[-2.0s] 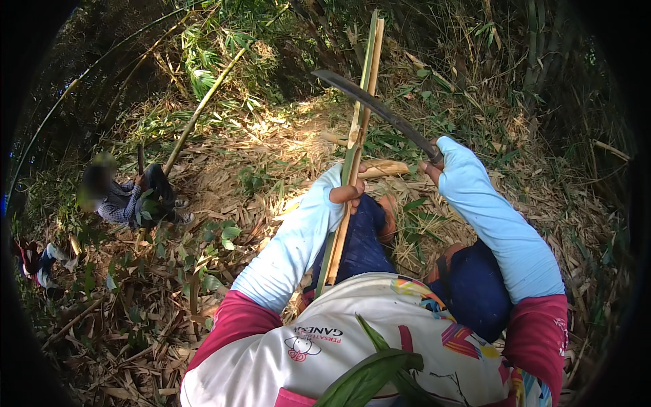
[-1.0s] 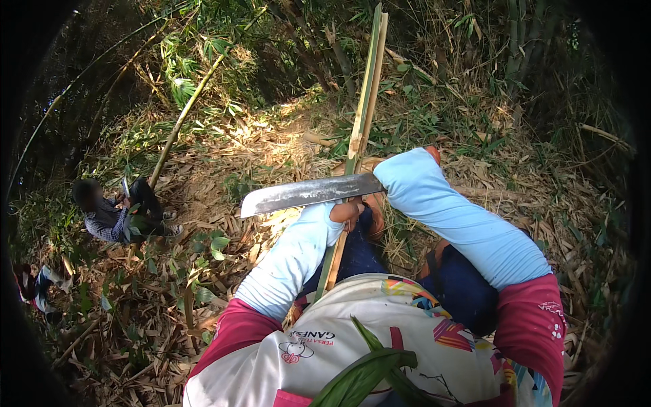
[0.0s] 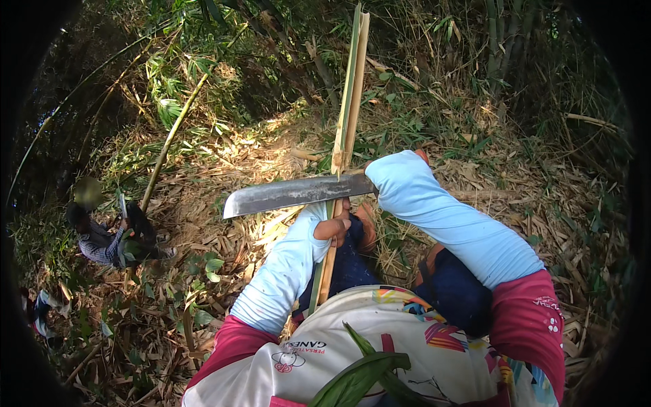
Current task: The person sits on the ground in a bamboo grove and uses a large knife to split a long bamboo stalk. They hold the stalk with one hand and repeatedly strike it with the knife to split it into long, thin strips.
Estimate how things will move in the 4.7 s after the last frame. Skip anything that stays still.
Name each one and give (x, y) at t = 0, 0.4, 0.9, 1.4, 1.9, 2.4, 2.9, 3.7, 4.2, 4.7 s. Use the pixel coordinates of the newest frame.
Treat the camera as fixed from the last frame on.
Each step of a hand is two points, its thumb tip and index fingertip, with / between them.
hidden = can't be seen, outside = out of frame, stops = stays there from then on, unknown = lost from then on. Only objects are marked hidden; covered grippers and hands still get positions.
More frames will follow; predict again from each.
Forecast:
large machete with reddish handle: (323, 188) (331, 177) (333, 165) (353, 107) (429, 49) (519, 59) (326, 188) (352, 140) (532, 60) (434, 94)
split half of bamboo stalk: (341, 163) (347, 160) (340, 154) (355, 154) (386, 167) (359, 149) (334, 155) (362, 151) (406, 154) (360, 148)
left hand: (346, 221)/(348, 203) (352, 223)/(353, 207) (347, 223)/(348, 206) (352, 233)/(354, 214) (362, 250)/(368, 231) (357, 198)/(368, 187) (346, 217)/(352, 206) (370, 244)/(362, 221) (382, 258)/(377, 236) (368, 227)/(366, 203)
right hand: (388, 184)/(385, 180) (387, 180)/(386, 176) (391, 180)/(388, 173) (409, 156)/(405, 150) (462, 102)/(467, 94) (501, 103)/(512, 101) (393, 191)/(386, 182) (430, 146)/(422, 137) (535, 96)/(539, 91) (475, 152)/(482, 140)

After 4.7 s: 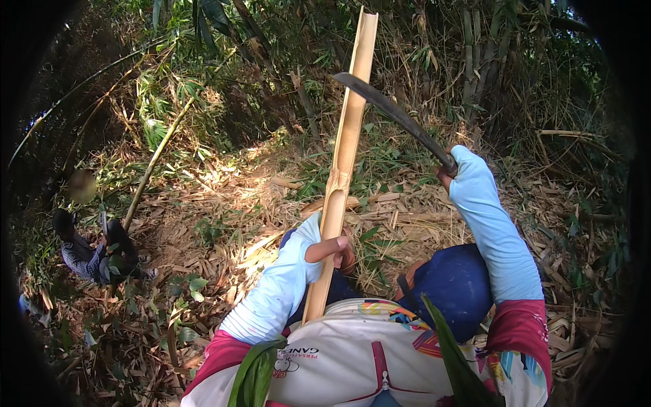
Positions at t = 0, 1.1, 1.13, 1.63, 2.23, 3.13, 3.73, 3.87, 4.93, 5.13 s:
large machete with reddish handle: (407, 122) (337, 192) (336, 189) (416, 55) (483, 156) (354, 157) (381, 134) (374, 136) (362, 148) (340, 196)
split half of bamboo stalk: (342, 170) (347, 175) (350, 174) (349, 183) (290, 149) (246, 158) (342, 197) (350, 205) (349, 193) (349, 183)
left hand: (349, 239)/(346, 219) (354, 251)/(346, 221) (355, 252)/(346, 222) (355, 258)/(351, 226) (308, 192)/(308, 186) (316, 188)/(304, 174) (282, 242)/(273, 212) (294, 257)/(282, 241) (347, 237)/(338, 234) (345, 233)/(336, 227)
right hand: (444, 171)/(450, 160) (400, 187)/(395, 181) (401, 185)/(396, 179) (471, 93)/(469, 87) (486, 182)/(491, 178) (367, 220)/(380, 199) (420, 177)/(419, 155) (420, 179)/(417, 154) (410, 186)/(408, 183) (397, 203)/(393, 199)

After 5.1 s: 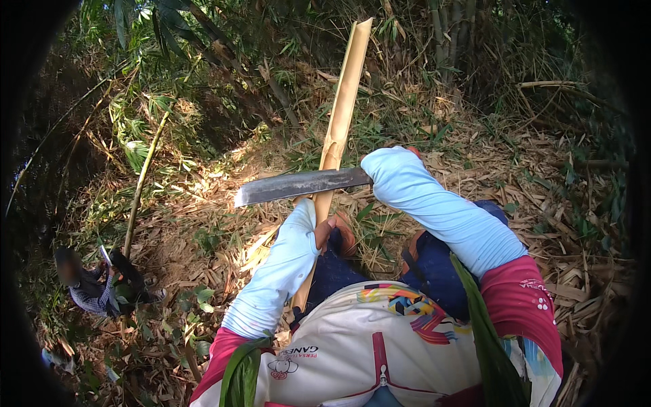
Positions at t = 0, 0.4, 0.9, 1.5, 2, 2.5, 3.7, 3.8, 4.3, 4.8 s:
large machete with reddish handle: (323, 180) (323, 161) (323, 155) (325, 129) (337, 140) (457, 96) (316, 163) (317, 181) (317, 160) (341, 148)
split half of bamboo stalk: (330, 165) (324, 171) (324, 170) (325, 178) (320, 190) (302, 206) (329, 183) (330, 184) (331, 180) (332, 192)
left hand: (335, 217)/(325, 213) (330, 217)/(320, 209) (330, 221)/(318, 213) (331, 235)/(317, 227) (319, 254)/(306, 245) (297, 276)/(290, 269) (327, 235)/(318, 236) (329, 235)/(320, 236) (329, 241)/(320, 233) (321, 261)/(315, 231)
right hand: (384, 177)/(379, 173) (377, 169)/(374, 164) (376, 170)/(372, 164) (386, 162)/(382, 154) (393, 143)/(388, 138) (468, 126)/(472, 121) (377, 175)/(374, 170) (377, 173)/(376, 167) (384, 163)/(379, 157) (397, 144)/(390, 137)

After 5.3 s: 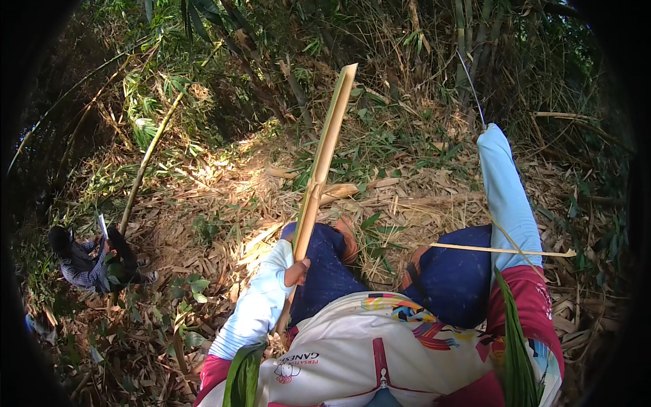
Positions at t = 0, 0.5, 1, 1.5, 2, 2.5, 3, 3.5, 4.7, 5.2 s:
large machete with reddish handle: (476, 100) (335, 172) (341, 172) (358, 123) (364, 134) (461, 100) (358, 128) (330, 179) (324, 194) (330, 177)
split half of bamboo stalk: (311, 201) (340, 160) (356, 171) (354, 170) (348, 184) (325, 201) (326, 186) (335, 174) (330, 180) (331, 187)
left hand: (308, 260)/(303, 237) (339, 231)/(331, 202) (345, 245)/(335, 214) (335, 258)/(324, 228) (337, 256)/(327, 228) (309, 282)/(307, 258) (323, 234)/(325, 230) (340, 242)/(333, 221) stops
right hand: (482, 139)/(489, 134) (397, 184)/(392, 173) (403, 180)/(401, 170) (411, 158)/(410, 148) (423, 149)/(418, 141) (467, 134)/(473, 131) (407, 163)/(407, 151) (386, 188)/(383, 185) (382, 185)/(381, 183) (381, 186)/(380, 179)

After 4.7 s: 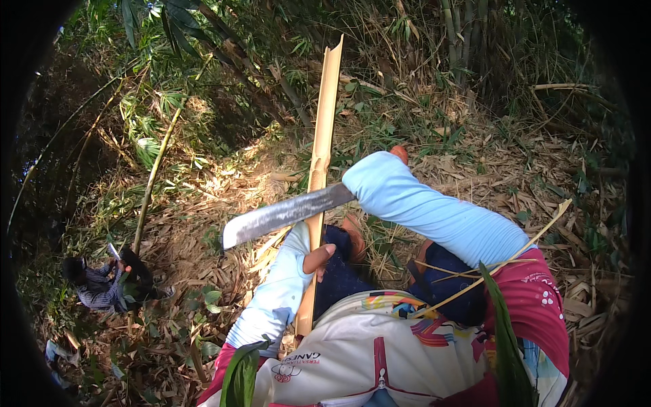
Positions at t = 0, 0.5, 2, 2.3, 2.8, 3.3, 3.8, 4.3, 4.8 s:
large machete with reddish handle: (313, 201) (317, 184) (343, 112) (385, 83) (477, 78) (356, 88) (316, 169) (429, 66) (408, 80)
split half of bamboo stalk: (316, 187) (318, 194) (311, 205) (311, 219) (307, 197) (313, 191) (317, 199) (311, 214) (232, 136)
left hand: (333, 247)/(323, 230) (334, 244)/(322, 226) (315, 280)/(305, 258) (308, 295)/(302, 274) (293, 296)/(298, 274) (318, 265)/(311, 248) (318, 274)/(306, 255) (305, 302)/(295, 279) (271, 197)/(269, 188)
right hand: (370, 186)/(370, 183) (370, 186)/(368, 180) (402, 134)/(397, 124) (431, 117)/(429, 109) (475, 113)/(481, 113) (402, 130)/(406, 118) (376, 171)/(373, 166) (449, 105)/(454, 98) (396, 117)/(405, 118)

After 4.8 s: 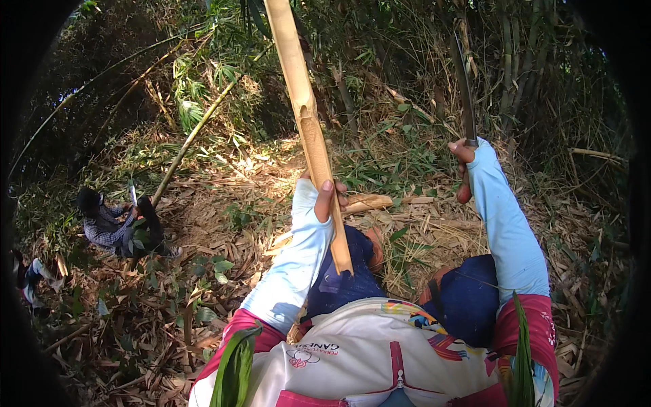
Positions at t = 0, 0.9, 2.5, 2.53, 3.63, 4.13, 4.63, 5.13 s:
large machete with reddish handle: (468, 114) (460, 121) (368, 168) (367, 176) (348, 198) (348, 185) (358, 173) (371, 145)
split half of bamboo stalk: (307, 117) (292, 162) (372, 196) (370, 196) (370, 191) (369, 185) (373, 183) (377, 182)
left hand: (330, 181)/(326, 174) (325, 151)/(327, 147) (373, 216)/(376, 205) (373, 215)/(377, 203) (372, 213)/(369, 215) (372, 208)/(371, 217) (374, 203)/(373, 208) (372, 216)/(374, 195)
right hand: (450, 144)/(457, 147) (438, 146)/(443, 144) (421, 190)/(421, 181) (418, 195)/(417, 186) (403, 204)/(401, 202) (404, 195)/(399, 191) (411, 185)/(409, 181) (426, 174)/(424, 168)

